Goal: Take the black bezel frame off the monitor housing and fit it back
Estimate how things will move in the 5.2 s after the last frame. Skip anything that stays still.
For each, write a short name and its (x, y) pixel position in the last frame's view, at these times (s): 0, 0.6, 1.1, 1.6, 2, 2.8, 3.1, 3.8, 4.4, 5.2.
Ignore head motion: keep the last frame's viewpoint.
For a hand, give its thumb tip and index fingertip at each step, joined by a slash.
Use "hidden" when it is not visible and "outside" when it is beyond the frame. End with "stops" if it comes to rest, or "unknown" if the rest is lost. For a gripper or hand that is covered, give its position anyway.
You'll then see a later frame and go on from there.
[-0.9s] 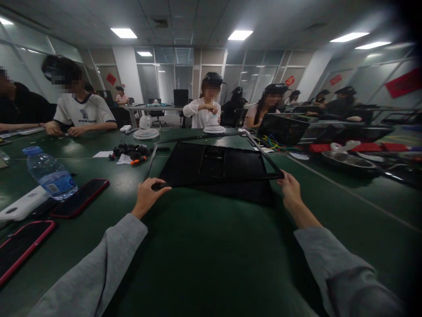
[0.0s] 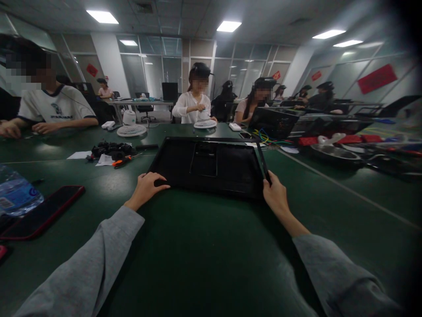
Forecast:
black rectangular bezel frame: (208, 163) (207, 164) (207, 165) (206, 170) (206, 169) (206, 170) (205, 168) (202, 170) stops
left hand: (168, 186)/(165, 181) (151, 174)/(150, 168) (151, 179)/(150, 173) (148, 188)/(145, 182) (149, 187)/(147, 183) (150, 187)/(146, 183) (146, 184)/(141, 178) (156, 187)/(151, 172) (160, 190)/(163, 178) (160, 190)/(163, 179)
right hand: (264, 180)/(266, 170) (263, 181)/(265, 172) (265, 183)/(266, 172) (267, 183)/(266, 175) (267, 181)/(267, 173) (266, 181)/(266, 173) (264, 182)/(264, 174) (260, 178)/(263, 168) (246, 184)/(243, 169) (223, 192)/(218, 178)

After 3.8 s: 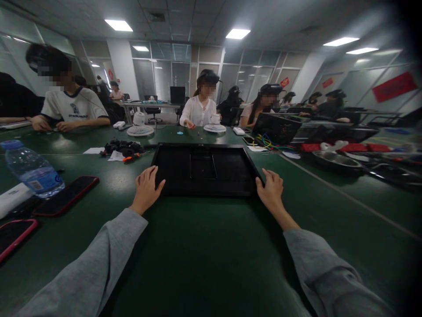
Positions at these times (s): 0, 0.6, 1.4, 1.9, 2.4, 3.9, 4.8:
left hand: (163, 180)/(158, 167) (166, 184)/(169, 174) stops
right hand: (258, 178)/(262, 170) (244, 182)/(242, 169) (223, 188)/(219, 176) (223, 187)/(219, 178) stops

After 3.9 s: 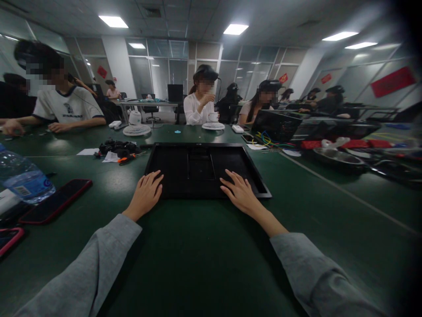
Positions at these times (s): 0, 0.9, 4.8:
black rectangular bezel frame: (201, 168) (201, 168) (208, 154)
right hand: (222, 188)/(219, 180) (223, 188)/(219, 180) (274, 175)/(293, 160)

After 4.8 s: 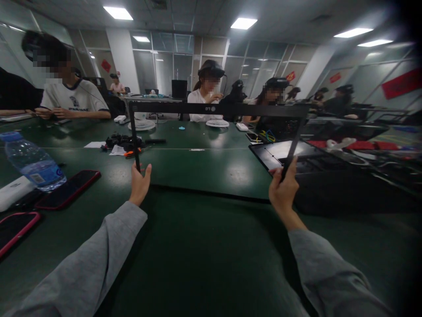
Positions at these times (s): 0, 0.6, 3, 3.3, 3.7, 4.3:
black rectangular bezel frame: (214, 150) (205, 168) (214, 139) (214, 151) (215, 160) (211, 156)
black monitor rear housing: (320, 173) (320, 173) hidden (211, 163) stops
right hand: (280, 171)/(299, 157) (258, 182)/(259, 172) unknown

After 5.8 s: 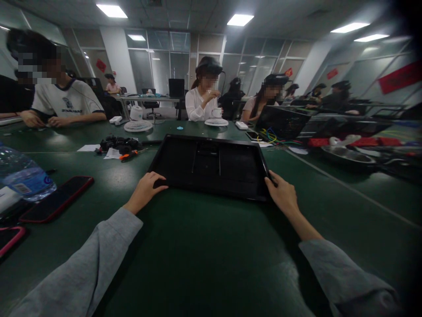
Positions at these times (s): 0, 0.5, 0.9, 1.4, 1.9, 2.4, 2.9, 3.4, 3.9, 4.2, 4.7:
left hand: (167, 187)/(165, 180) (151, 172)/(150, 167) (151, 175)/(149, 171) (151, 177)/(151, 173) unknown

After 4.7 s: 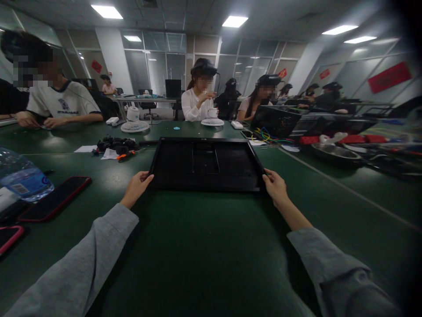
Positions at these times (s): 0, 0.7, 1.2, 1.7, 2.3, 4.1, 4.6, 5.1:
black rectangular bezel frame: (206, 163) (206, 163) (206, 163) (204, 168) (202, 170) hidden (256, 140) (212, 157)
black monitor rear housing: (206, 164) (206, 164) (206, 164) (204, 170) (202, 171) (322, 172) stops
left hand: (153, 175)/(151, 174) (152, 176)/(150, 173) (151, 175)/(150, 173) (144, 177)/(143, 175) (141, 177)/(141, 173) (141, 179)/(140, 173) (142, 177)/(139, 172) (146, 172)/(144, 167)
right hand: (263, 173)/(263, 168) (239, 180)/(243, 164) (264, 176)/(266, 171) (263, 177)/(260, 178) (256, 181)/(261, 168) unknown

